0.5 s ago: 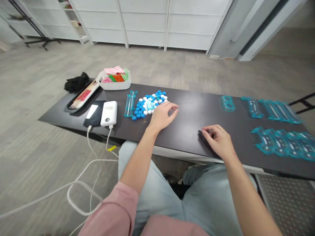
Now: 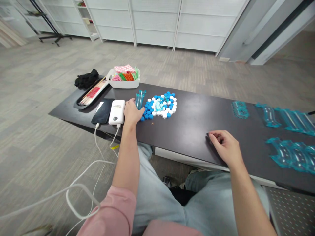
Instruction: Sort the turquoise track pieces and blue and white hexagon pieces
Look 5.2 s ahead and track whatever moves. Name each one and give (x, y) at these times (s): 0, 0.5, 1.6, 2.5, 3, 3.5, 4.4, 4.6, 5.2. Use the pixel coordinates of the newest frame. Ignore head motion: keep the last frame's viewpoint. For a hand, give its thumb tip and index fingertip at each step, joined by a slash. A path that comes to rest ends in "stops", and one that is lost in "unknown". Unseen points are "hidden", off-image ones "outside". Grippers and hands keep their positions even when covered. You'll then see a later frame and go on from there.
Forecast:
straight turquoise track piece: (139, 100) (137, 99) (197, 118) (258, 113) (289, 94) (268, 92) (274, 114) (275, 115) (277, 114)
left hand: (142, 108)/(135, 99) (137, 103)/(135, 98) (199, 117)/(196, 115) (209, 127)/(203, 121) (210, 128)/(203, 124) (210, 128)/(204, 124) (210, 131)/(204, 125) stops
right hand: (209, 133)/(209, 135) (209, 134)/(207, 135) (201, 139)/(206, 128) (245, 131)/(256, 120) (269, 102)/(275, 102) (250, 99)/(256, 97) (268, 122)/(276, 118) (269, 121)/(271, 119) (276, 123)/(274, 122)

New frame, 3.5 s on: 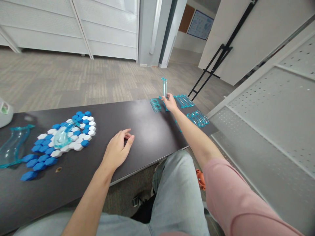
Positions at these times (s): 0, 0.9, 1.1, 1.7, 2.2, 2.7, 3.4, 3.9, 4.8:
straight turquoise track piece: (164, 88) (174, 101) stops
S-shaped turquoise track piece: (14, 146) (14, 146) (14, 146) (14, 146) (14, 146) (14, 146) (15, 138) outside (136, 90)
small turquoise double-ring piece: (156, 104) (156, 104) (156, 104) (156, 104) (156, 104) (156, 104) (156, 104) (156, 104) (147, 104)
left hand: (133, 135)/(131, 131) (135, 137)/(132, 132) (135, 137)/(132, 132) (135, 137)/(132, 132) (134, 136)/(132, 132) (132, 136)/(130, 132) (11, 151)/(0, 146) (14, 140)/outside (140, 100)/(130, 96)
right hand: (158, 95)/(162, 92) (174, 107)/(176, 103) (173, 106)/(174, 104) (177, 106)/(177, 106) (177, 108)/(177, 107) (144, 121)/(145, 119) (138, 122)/(139, 124) (143, 119)/(140, 118) (143, 105)/(142, 99)

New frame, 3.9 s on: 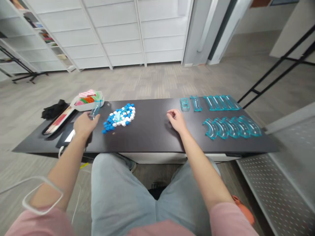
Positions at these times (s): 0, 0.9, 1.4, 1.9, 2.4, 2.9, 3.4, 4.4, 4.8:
S-shaped turquoise track piece: (96, 110) (166, 88) (182, 96) (193, 102) (195, 104) (196, 102) (195, 102) (195, 99) (194, 98)
small turquoise double-ring piece: (185, 104) (175, 102) hidden hidden hidden hidden (175, 103) stops
left hand: (103, 113)/(96, 115) (166, 97)/(159, 94) unknown
right hand: (168, 114)/(167, 114) (170, 102)/(172, 97) (170, 105)/(168, 101) (174, 99)/(171, 100) (173, 99)/(170, 101) (169, 102)/(167, 103) (169, 102)/(167, 104) (193, 93)/(196, 91) (195, 96)/(196, 98)

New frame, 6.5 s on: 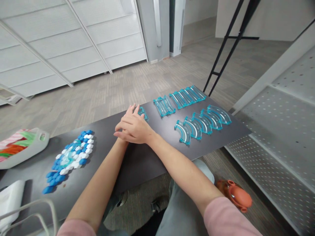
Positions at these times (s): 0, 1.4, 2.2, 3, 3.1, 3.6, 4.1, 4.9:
curved turquoise track piece: (69, 156) (67, 154) (59, 148) (164, 138) (166, 136) (172, 134) (174, 136) (174, 136)
pile of blue and white hexagons: (70, 159) (70, 159) (70, 159) (70, 159) (70, 159) (70, 159) (70, 159) (78, 150)
left hand: (142, 114)/(140, 104) (71, 153)/(64, 151) (50, 154)/(71, 148) (121, 157)/(123, 146) (121, 157)/(123, 147) (121, 157)/(124, 148) (105, 153)/(104, 144) (86, 149)/(89, 140)
right hand: (112, 134)/(117, 132) (120, 129)/(130, 131) (123, 135)/(129, 133) (163, 147)/(167, 142) (166, 146)/(170, 141) (174, 143)/(178, 137) (129, 157)/(134, 145) (93, 146)/(94, 137)

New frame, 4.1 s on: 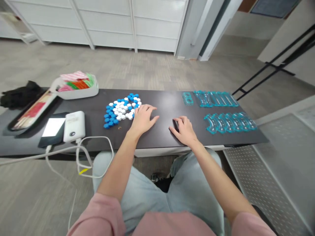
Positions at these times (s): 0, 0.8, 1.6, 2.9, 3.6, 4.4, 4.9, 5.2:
pile of blue and white hexagons: (122, 110) (131, 106) (130, 108) (133, 106) stops
pair of white hexagons: hidden hidden hidden (147, 108) (162, 101) (171, 99) stops
left hand: (156, 116)/(154, 109) (136, 109)/(135, 103) (128, 109)/(121, 102) (134, 107)/(134, 107) (137, 105)/(136, 103) (140, 106)/(139, 104) (138, 112)/(135, 107) (132, 108)/(131, 107)
right hand: (170, 127)/(172, 120) (141, 108)/(140, 102) (139, 113)/(135, 109) (148, 108)/(146, 108) (162, 104)/(160, 100) (168, 102)/(167, 98) (145, 118)/(140, 115) (149, 114)/(145, 112)

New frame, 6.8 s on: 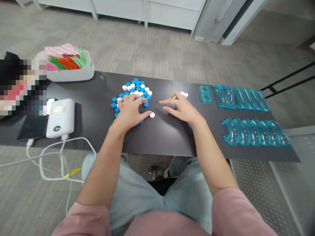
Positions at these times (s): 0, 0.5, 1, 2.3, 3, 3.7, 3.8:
white hexagon piece: (152, 115) (163, 106) (175, 97) stops
blue hexagon piece: (142, 121) (142, 121) (142, 121) (140, 121) (199, 125) (208, 125) (208, 125)
white hexagon piece: hidden (136, 116) (136, 116) (136, 116) (151, 118) (165, 120) (165, 119)
left hand: (149, 112)/(147, 102) (128, 107)/(130, 101) (136, 106)/(136, 102) (136, 109)/(141, 104) (152, 108)/(149, 105) (166, 121)/(166, 111) (161, 115)/(158, 106)
right hand: (164, 108)/(159, 103) (163, 106)/(160, 106) (154, 111)/(149, 103) (142, 139)/(141, 121) (192, 133)/(197, 121) (171, 134)/(172, 121) (165, 132)/(165, 118)

